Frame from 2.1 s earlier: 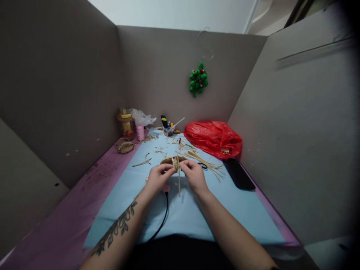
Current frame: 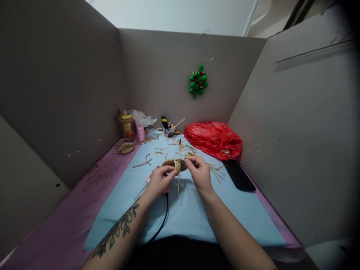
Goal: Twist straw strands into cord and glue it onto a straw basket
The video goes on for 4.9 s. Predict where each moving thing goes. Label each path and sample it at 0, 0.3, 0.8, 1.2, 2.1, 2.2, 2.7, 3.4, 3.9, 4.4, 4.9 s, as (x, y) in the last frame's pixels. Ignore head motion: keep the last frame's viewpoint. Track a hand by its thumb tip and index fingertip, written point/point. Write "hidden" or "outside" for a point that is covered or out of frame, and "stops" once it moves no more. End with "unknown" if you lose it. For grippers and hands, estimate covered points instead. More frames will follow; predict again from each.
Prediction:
right hand: (187, 160)/(185, 160) (184, 161)/(182, 162) (185, 161)/(183, 164) (186, 163)/(185, 165) (181, 166)/(182, 170) stops

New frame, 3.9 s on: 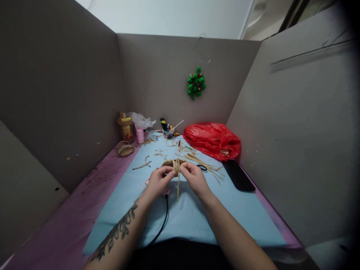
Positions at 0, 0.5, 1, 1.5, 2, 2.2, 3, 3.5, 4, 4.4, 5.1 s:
left hand: (176, 172)/(176, 173) (176, 172)/(177, 172) (176, 172)/(177, 172) (176, 173)/(177, 173) (175, 170)/(174, 168) (175, 171)/(175, 165) stops

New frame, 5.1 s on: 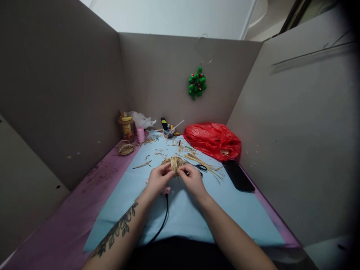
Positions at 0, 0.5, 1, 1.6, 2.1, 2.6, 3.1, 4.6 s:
small woven straw basket with cord handle: (174, 164) (174, 165) (175, 164) (170, 159) (154, 151) (149, 151) (163, 161) (165, 157)
pink hot glue gun: (165, 190) (165, 190) (165, 190) (165, 190) (165, 190) (151, 181) (180, 160) (174, 166)
left hand: (177, 173)/(175, 162) (178, 174)/(175, 163) (177, 173)/(176, 163) (171, 165)/(169, 157) (156, 151)/(155, 150) (149, 151)/(149, 148) (162, 162)/(162, 157) (165, 163)/(165, 156)
right hand: (180, 171)/(178, 174) (180, 171)/(179, 176) (180, 171)/(179, 175) (174, 164)/(172, 166) (159, 156)/(154, 152) (155, 193)/(158, 178) (185, 168)/(182, 164) (173, 172)/(171, 162)

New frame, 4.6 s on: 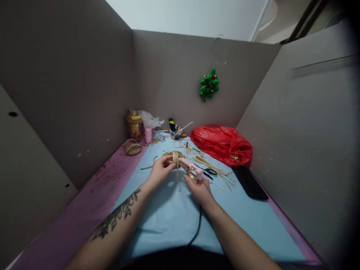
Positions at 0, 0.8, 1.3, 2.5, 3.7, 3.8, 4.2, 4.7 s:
left hand: (177, 165)/(177, 157) (175, 164)/(176, 157) (175, 163)/(175, 157) (174, 161)/(174, 155) (172, 159)/(172, 152) stops

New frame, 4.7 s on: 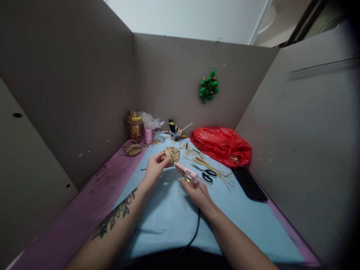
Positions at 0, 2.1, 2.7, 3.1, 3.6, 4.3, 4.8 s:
small woven straw basket with cord handle: (172, 156) (168, 154) (177, 160) (185, 168) stops
left hand: (172, 158)/(170, 152) (166, 155)/(164, 150) (176, 163)/(175, 157) (183, 172)/(184, 166) stops

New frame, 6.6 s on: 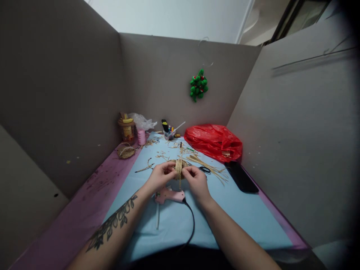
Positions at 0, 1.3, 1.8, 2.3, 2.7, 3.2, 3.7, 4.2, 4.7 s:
left hand: (179, 173)/(179, 166) (178, 172)/(178, 165) (178, 173)/(179, 165) (178, 172)/(178, 165) (176, 169)/(174, 162) stops

